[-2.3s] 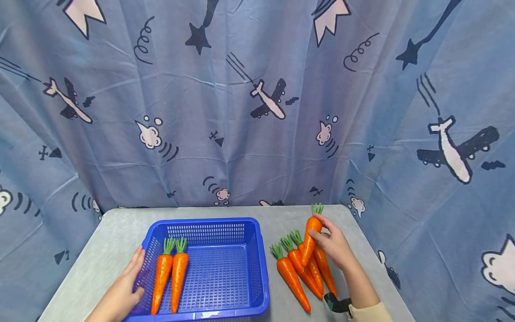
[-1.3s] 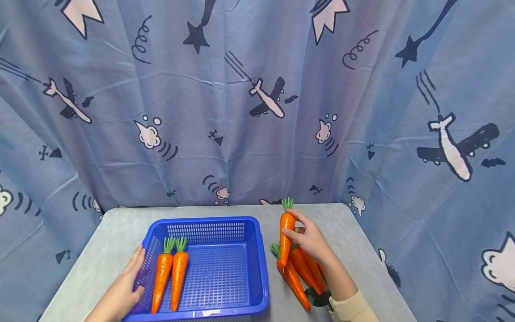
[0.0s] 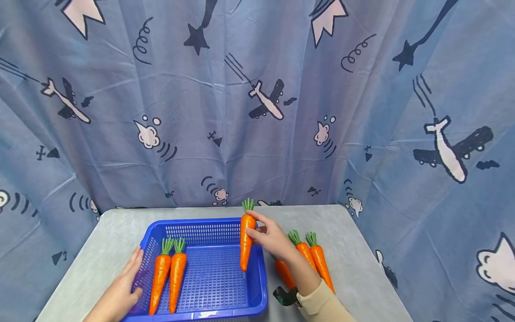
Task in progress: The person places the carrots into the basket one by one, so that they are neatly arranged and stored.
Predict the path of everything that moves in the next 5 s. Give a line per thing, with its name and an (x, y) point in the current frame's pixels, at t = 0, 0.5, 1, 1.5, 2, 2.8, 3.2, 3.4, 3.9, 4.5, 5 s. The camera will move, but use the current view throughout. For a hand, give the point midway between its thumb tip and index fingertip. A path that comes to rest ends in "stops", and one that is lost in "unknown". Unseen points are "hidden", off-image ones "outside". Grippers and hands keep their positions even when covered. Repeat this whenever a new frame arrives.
orange carrot with green top: (246, 238) (233, 238) (222, 240) (207, 249) (196, 259) (191, 270) (192, 275) stops
right hand: (254, 220) (240, 222) (229, 225) (213, 234) (202, 244) (197, 256) (198, 262) (198, 266) (201, 259) (205, 247) (213, 245)

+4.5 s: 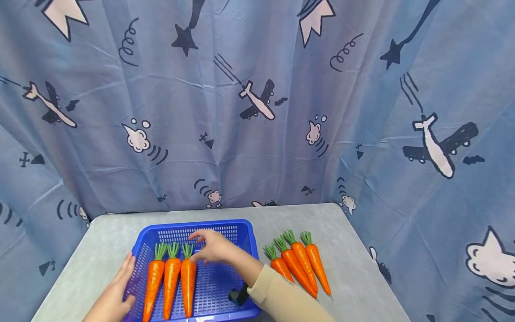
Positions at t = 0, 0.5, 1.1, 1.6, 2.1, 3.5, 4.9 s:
right hand: (199, 250) (206, 248) (222, 241) (236, 236) (250, 233) (313, 231) (316, 248)

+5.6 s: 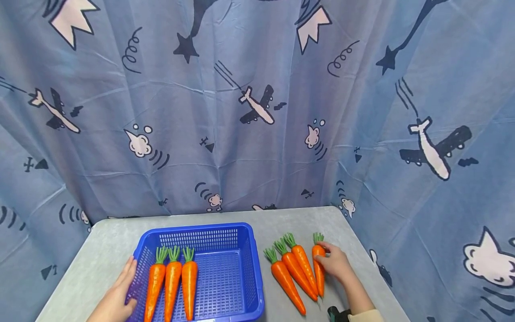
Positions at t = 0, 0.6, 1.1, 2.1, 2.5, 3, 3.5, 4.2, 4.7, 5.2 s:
orange carrot with green top: (319, 266) (317, 255) (304, 248) (270, 239) (253, 239) (235, 240) (216, 244) (203, 260) (202, 270) (203, 278)
right hand: (324, 249) (324, 237) (311, 230) (277, 224) (261, 222) (243, 223) (223, 230) (208, 247) (208, 257) (209, 266)

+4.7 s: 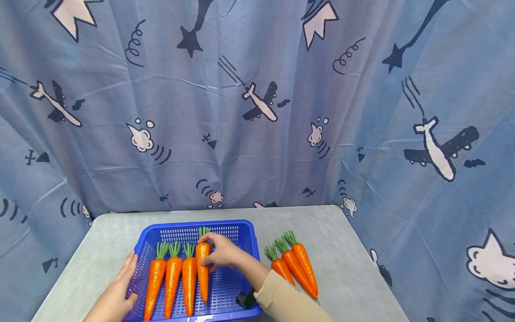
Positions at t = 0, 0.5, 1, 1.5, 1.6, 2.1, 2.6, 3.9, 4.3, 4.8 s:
orange carrot with green top: (203, 267) (204, 274) (205, 280) stops
right hand: (209, 254) (209, 262) (210, 269) (213, 258) (211, 256) (212, 252) (228, 247) (275, 233) (287, 233) (302, 239)

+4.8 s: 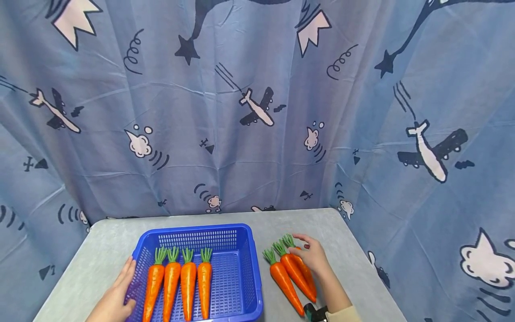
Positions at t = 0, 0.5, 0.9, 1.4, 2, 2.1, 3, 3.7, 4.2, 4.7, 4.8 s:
orange carrot with green top: (303, 267) (303, 267) (301, 266) (302, 264) (294, 251) (293, 251) (271, 245) (259, 248) (249, 251) (236, 254) (234, 254)
right hand: (300, 242) (301, 250) (304, 251) (307, 249) (303, 236) (301, 235) (280, 229) (267, 230) (256, 232) (242, 235) (239, 236)

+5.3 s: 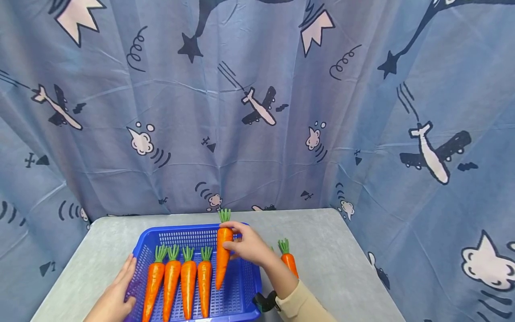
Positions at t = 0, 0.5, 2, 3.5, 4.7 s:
orange carrot with green top: (223, 253) (216, 253) (218, 281) stops
right hand: (230, 235) (222, 238) (222, 269) (224, 256) (257, 231)

